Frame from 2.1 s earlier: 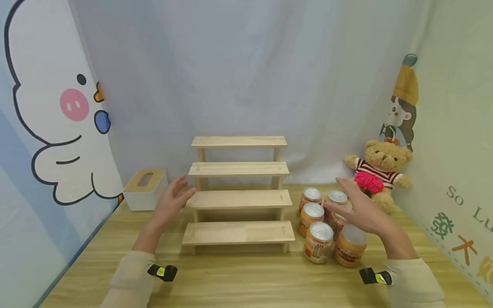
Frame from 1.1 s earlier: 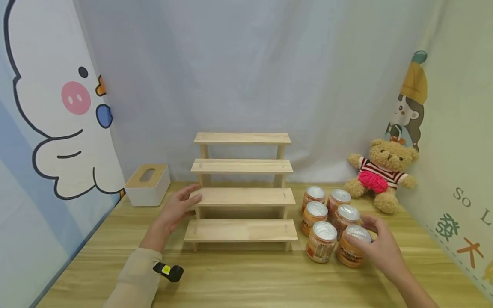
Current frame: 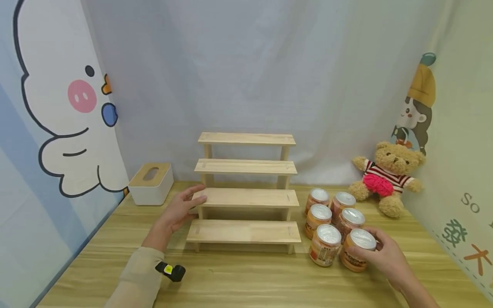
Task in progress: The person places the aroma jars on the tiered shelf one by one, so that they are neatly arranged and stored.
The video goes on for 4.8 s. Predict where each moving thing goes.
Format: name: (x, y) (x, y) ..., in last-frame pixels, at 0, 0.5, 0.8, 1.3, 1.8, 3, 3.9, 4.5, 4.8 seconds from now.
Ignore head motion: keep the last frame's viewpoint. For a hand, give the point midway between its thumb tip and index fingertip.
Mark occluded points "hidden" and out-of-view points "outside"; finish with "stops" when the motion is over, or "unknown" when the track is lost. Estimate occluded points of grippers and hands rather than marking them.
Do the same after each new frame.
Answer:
orange aroma jar with silver lid: (357, 250) (370, 240) (361, 220) (325, 201) (298, 180) (237, 153) (230, 151) stops
right hand: (345, 232) (355, 223) (348, 205) (314, 187) (290, 168) (231, 144) (223, 142) (243, 145) (260, 158)

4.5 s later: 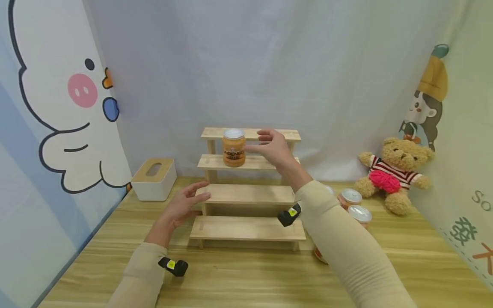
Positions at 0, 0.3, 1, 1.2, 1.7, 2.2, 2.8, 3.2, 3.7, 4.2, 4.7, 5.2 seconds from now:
orange aroma jar with silver lid: (320, 254) (320, 254) (320, 254) (320, 254) (320, 254) (331, 241) (335, 217) (315, 193) (292, 169) (270, 153) (262, 149) (264, 147)
right hand: (247, 141) (264, 155) (309, 204) (314, 210) (316, 224) (319, 226) (321, 200) (305, 181) (282, 156) (262, 140) (254, 137) (255, 138)

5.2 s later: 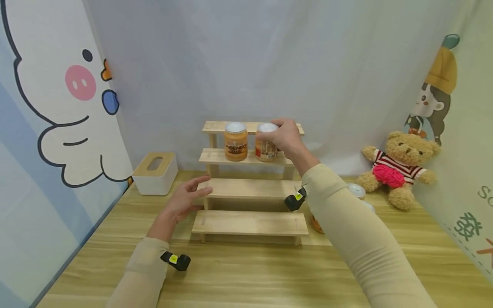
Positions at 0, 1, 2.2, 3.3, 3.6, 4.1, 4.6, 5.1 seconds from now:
orange aroma jar with silver lid: (370, 209) (370, 209) (359, 219) (377, 211) (365, 200) (313, 181) (265, 176) (242, 175)
right hand: (257, 133) (307, 170) (350, 204) (365, 197) (354, 187) (305, 170) (259, 164) (236, 163)

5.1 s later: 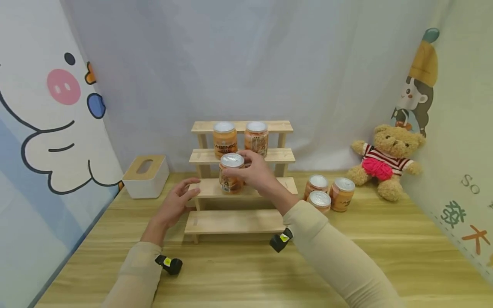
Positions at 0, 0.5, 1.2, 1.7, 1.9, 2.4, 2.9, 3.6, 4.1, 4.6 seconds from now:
right hand: (227, 162) (219, 165) (219, 164) (229, 163) (244, 164) (290, 175) (306, 184) (306, 195) stops

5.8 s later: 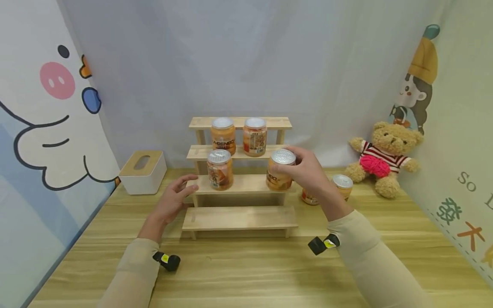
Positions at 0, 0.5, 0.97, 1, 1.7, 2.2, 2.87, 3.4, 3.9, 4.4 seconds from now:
orange aroma jar with silver lid: (280, 170) (259, 171) (255, 169) stops
right hand: (270, 158) (248, 164) (249, 161) (248, 161) (245, 159) (295, 161) (337, 172) (335, 179) (330, 181) (334, 177)

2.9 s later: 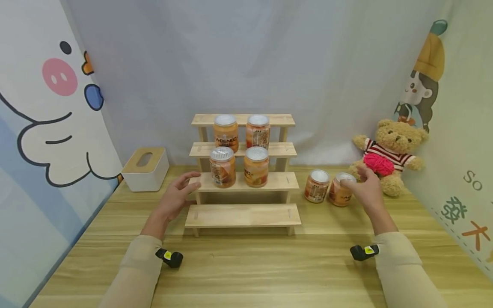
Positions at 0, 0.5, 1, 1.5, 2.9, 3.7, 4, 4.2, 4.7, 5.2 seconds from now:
orange aroma jar with silver lid: (341, 190) (342, 189) (342, 189) (346, 186) (280, 196) (231, 206) (228, 205) (227, 205) stops
right hand: (340, 171) (338, 177) (333, 179) (338, 175) (274, 185) (226, 194) (222, 195) stops

